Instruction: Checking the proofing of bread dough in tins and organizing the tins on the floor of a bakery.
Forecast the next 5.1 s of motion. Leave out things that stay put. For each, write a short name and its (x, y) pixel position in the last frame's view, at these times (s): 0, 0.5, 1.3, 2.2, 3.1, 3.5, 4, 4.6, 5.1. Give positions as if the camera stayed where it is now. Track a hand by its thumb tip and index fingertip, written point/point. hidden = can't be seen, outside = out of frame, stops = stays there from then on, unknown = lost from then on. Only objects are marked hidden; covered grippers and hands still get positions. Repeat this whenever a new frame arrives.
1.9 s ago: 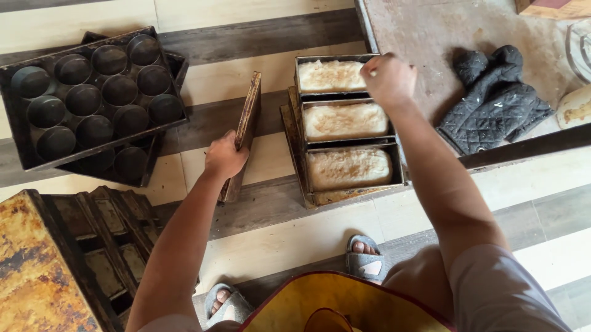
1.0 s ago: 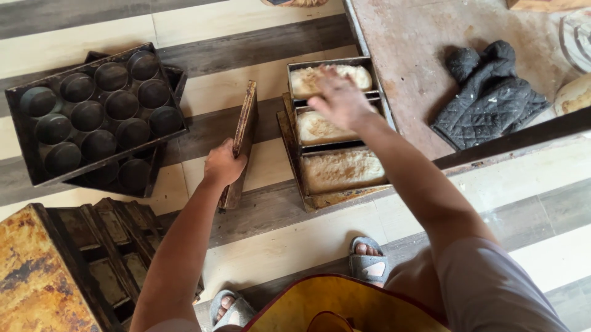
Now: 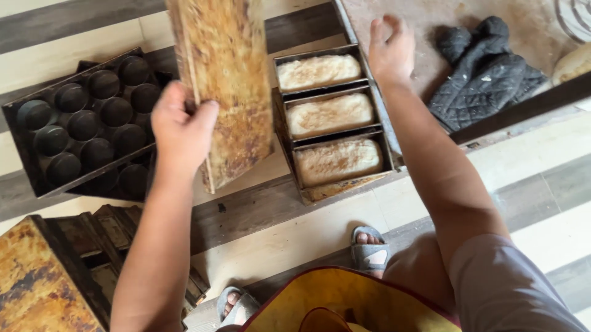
golden stained metal lid: (224, 83) (250, 81) (263, 88) (330, 110) (229, 162) (191, 219) (189, 228) (204, 213) (204, 213)
metal lid with black patches: (340, 189) (340, 189) (340, 189) (340, 189) (340, 189) (340, 189) (340, 189) (340, 189) (284, 151)
left hand: (212, 103)/(207, 95) (212, 91)/(212, 83) (228, 100)/(227, 97) (296, 125)/(277, 116) (192, 188)/(196, 180) (166, 248)/(168, 240) (164, 256)/(166, 250) (234, 200)/(238, 195) (273, 192)/(260, 194)
right hand: (376, 19)/(384, 17) (338, 82)/(353, 83) (333, 90)/(341, 92) (370, 82)/(367, 79) (257, 129)/(259, 126) (214, 187)/(220, 188) (209, 197)/(211, 197) (242, 194)/(232, 173) (361, 204)/(360, 190)

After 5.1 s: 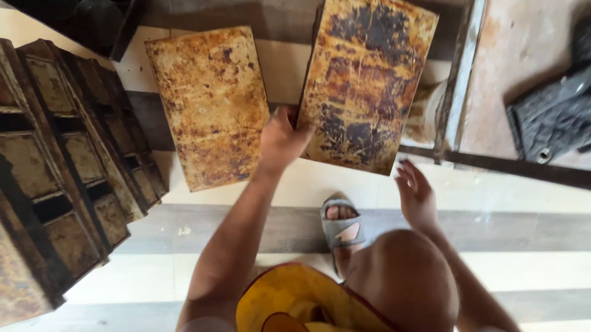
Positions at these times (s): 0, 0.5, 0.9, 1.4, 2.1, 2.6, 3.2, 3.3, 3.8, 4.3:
metal lid with black patches: (366, 83) (376, 89) (380, 75) (351, 77) (338, 80) (351, 65) (468, 46) (447, 38) (243, 176) (243, 273)
left hand: (317, 124)/(297, 116) (328, 135)/(302, 111) (315, 159)/(311, 119) (317, 161)/(311, 124) (332, 168)/(315, 116) (332, 155)/(309, 103) (329, 155)/(308, 102) (326, 165)/(303, 103) (162, 269)/(150, 248) (265, 267)/(259, 257)
right hand: (400, 179)/(405, 163) (405, 153)/(397, 153) (391, 147)/(394, 137) (281, 142)/(289, 128) (307, 174)/(311, 141) (312, 143)/(321, 113) (460, 79)/(506, 84) (538, 47)/(566, 51) (474, 87)/(422, 47) (347, 119)/(343, 140)

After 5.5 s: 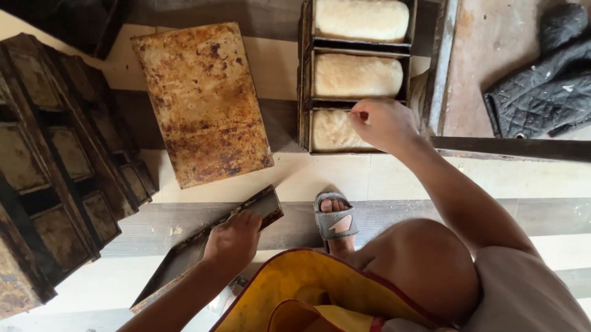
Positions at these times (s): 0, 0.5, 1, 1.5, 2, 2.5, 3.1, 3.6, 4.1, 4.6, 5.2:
right hand: (352, 117)/(354, 117) (365, 94)/(364, 93) (328, 113)/(330, 134) (374, 106)/(370, 118) (335, 24)/(333, 57) (336, 41)/(343, 70) (377, 22)/(372, 49) (379, 30)/(385, 61) (351, 53)/(345, 50) (368, 44)/(365, 34) (336, 36)/(337, 62)

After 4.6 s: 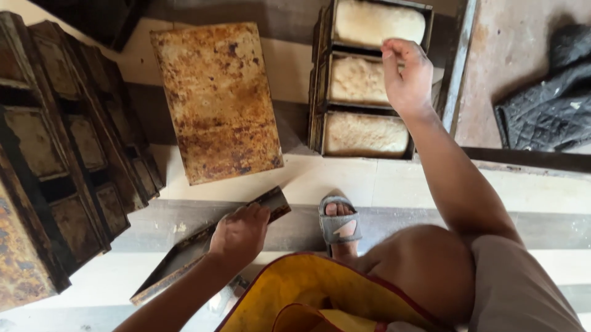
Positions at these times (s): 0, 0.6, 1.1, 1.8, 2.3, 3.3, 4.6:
right hand: (389, 49)/(387, 40) (358, 40)/(355, 65) (349, 37)/(352, 56) (357, 57)/(366, 63) (391, 61)/(405, 64) outside outside

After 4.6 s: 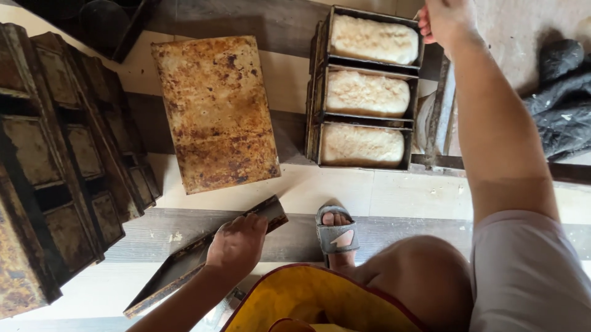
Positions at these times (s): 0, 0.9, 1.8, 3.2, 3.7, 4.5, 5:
metal lid with black patches: (205, 256) (204, 257) (207, 255) (204, 253) (208, 248) (205, 253) (229, 244)
left hand: (260, 233)/(259, 228) (260, 228)/(258, 224) (258, 230)/(258, 225) (259, 232)/(252, 214) (235, 244)/(226, 233) (231, 246)/(220, 236) (225, 256)/(220, 251)
right hand: outside/(423, 15) (425, 10)/(426, 17) outside/(350, 3) (399, 20)/(414, 20) (399, 16)/(413, 7) (342, 48)/(357, 11) (378, 86)/(389, 59)

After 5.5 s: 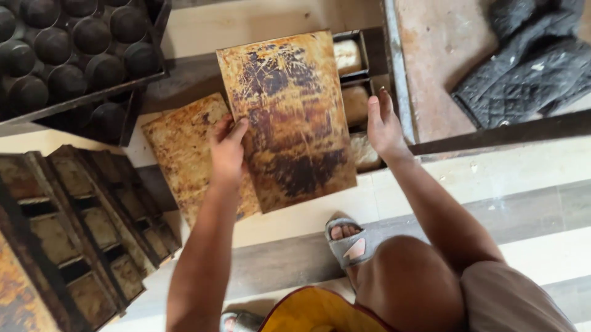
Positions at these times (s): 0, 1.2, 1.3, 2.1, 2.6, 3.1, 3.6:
metal lid with black patches: (288, 120) (309, 106) (310, 107) (212, 149) (174, 160) (188, 158) (182, 163)
left hand: (243, 120)/(240, 117) (276, 137)/(253, 137) (275, 138)/(257, 137) (180, 197)/(179, 188) (157, 208)/(148, 214) (161, 205)/(150, 211) (157, 209)/(154, 217)
right hand: (373, 98)/(384, 89) (360, 116)/(363, 125) (358, 121)/(359, 123) (265, 150)/(273, 150) (220, 166)/(226, 154) (236, 166)/(238, 155) (229, 176)/(233, 163)

